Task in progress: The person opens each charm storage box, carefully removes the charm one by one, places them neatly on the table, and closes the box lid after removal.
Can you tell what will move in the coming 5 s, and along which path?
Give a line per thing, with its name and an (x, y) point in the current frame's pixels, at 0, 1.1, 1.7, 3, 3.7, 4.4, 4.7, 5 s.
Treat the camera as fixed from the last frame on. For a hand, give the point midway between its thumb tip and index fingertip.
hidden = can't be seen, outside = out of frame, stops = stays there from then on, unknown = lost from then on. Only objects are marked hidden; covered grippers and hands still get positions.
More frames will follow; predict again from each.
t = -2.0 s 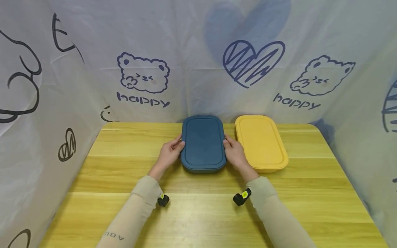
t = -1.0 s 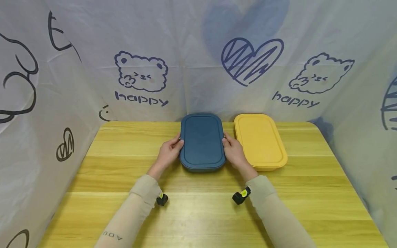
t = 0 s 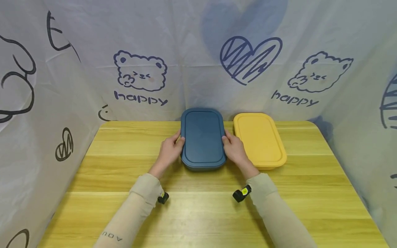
blue box lid: (203, 136) (201, 134) (196, 134) (177, 136) (176, 136) (175, 139) stops
left hand: (182, 132) (179, 130) (174, 131) (156, 134) (156, 136) (161, 140) (162, 140) (166, 139)
right hand: (222, 131) (219, 128) (215, 126) (196, 127) (193, 126) (189, 127) (187, 127) (185, 127)

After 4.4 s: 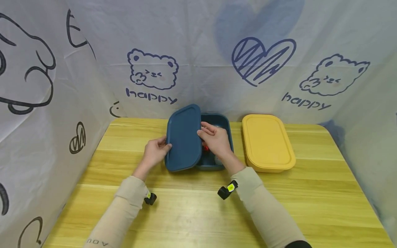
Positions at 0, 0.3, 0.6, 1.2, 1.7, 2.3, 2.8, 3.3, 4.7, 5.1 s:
blue box lid: (184, 138) (183, 138) (183, 138) (186, 133) (187, 133) (186, 133) (177, 138) (168, 140) (155, 140) (155, 140)
left hand: (169, 139) (171, 138) (175, 137) (193, 142) (194, 143) (188, 141) (168, 136) (152, 137) (134, 140) (132, 144)
right hand: (198, 126) (196, 126) (194, 126) (194, 126) (194, 126) (192, 125) (190, 126) (190, 128) (178, 142) (179, 143)

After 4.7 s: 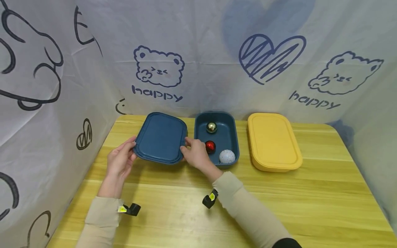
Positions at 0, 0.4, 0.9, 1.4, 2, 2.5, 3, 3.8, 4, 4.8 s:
blue box lid: (161, 138) (161, 138) (161, 140) (164, 146) (164, 147) (159, 145) (142, 145) (129, 144) stops
left hand: (139, 138) (138, 141) (139, 144) (142, 150) (144, 152) (138, 150) (121, 150) (107, 151) stops
right hand: (183, 140) (184, 141) (181, 146) (180, 153) (180, 154) (175, 152) (160, 152) (144, 150) (144, 149) (141, 150)

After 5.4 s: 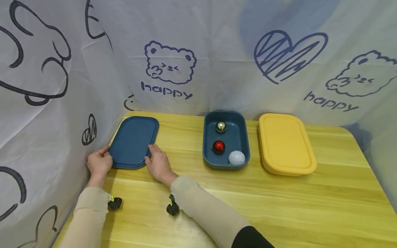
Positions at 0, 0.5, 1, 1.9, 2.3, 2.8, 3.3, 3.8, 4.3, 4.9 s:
left hand: (110, 148) (111, 145) (134, 131) (184, 131) (205, 131) (235, 135) (255, 140) (263, 140) stops

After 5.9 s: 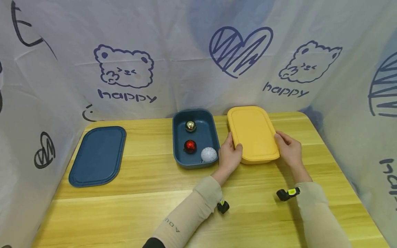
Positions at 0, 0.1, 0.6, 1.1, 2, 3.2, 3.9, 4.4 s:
yellow box lid: (253, 133) (254, 133) (255, 133) (254, 132) (253, 130) (249, 124) (236, 121) (225, 120)
left hand: (231, 136) (232, 136) (232, 137) (231, 136) (230, 134) (226, 129) (212, 127) (202, 128)
right hand: (271, 131) (272, 132) (273, 132) (272, 131) (272, 130) (269, 123) (255, 120) (245, 117)

